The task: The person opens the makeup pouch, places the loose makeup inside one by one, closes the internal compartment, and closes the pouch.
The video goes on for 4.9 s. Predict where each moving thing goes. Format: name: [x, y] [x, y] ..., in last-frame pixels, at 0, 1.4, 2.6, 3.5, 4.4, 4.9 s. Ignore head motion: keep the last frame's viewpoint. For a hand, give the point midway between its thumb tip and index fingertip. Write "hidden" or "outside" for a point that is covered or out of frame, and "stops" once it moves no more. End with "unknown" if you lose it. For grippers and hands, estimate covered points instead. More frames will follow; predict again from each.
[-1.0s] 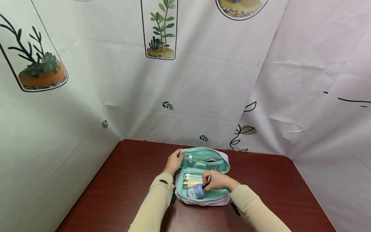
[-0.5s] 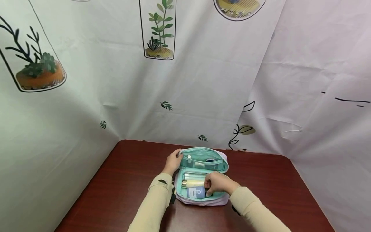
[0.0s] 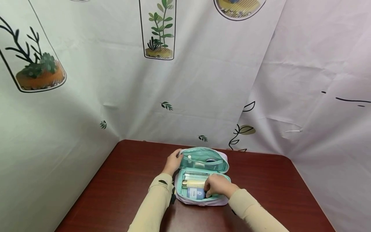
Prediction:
left hand: [180, 153] [223, 166] [220, 165] [210, 165] [192, 163] [189, 162]
right hand: [205, 196] [225, 160] stops

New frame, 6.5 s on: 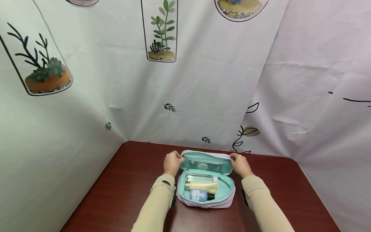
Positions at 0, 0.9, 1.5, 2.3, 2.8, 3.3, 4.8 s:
left hand: [177, 161] [179, 161] [177, 157] [177, 183] [180, 178] [178, 168] [183, 166]
right hand: [229, 160] [229, 170] [231, 163] [231, 187] [229, 183] [219, 168] [204, 177]

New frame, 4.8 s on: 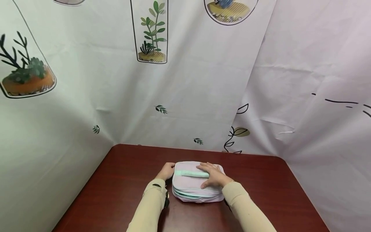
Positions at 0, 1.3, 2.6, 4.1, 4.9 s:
left hand: [175, 168] [170, 169] [173, 195] [175, 170] [181, 183]

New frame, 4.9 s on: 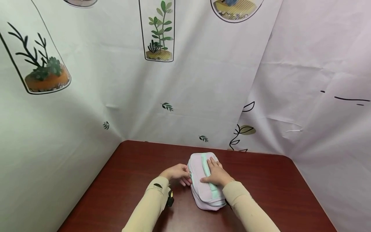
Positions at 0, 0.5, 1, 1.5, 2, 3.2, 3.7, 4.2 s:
lilac makeup pouch with mint handle: [206, 181] [205, 174] [204, 175] [204, 175] [205, 176] [204, 170] [205, 170] [208, 167]
left hand: [187, 179] [184, 167] [181, 174] [182, 188] [187, 188] [179, 164] [175, 168] [175, 169]

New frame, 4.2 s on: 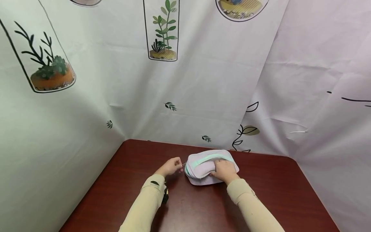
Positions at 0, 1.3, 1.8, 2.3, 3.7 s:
lilac makeup pouch with mint handle: [211, 168] [213, 167] [212, 168] [212, 169] [208, 175]
left hand: [178, 168] [188, 183] [190, 184] [187, 179] [187, 184]
right hand: [211, 173] [210, 172] [209, 173] [233, 160] [226, 168]

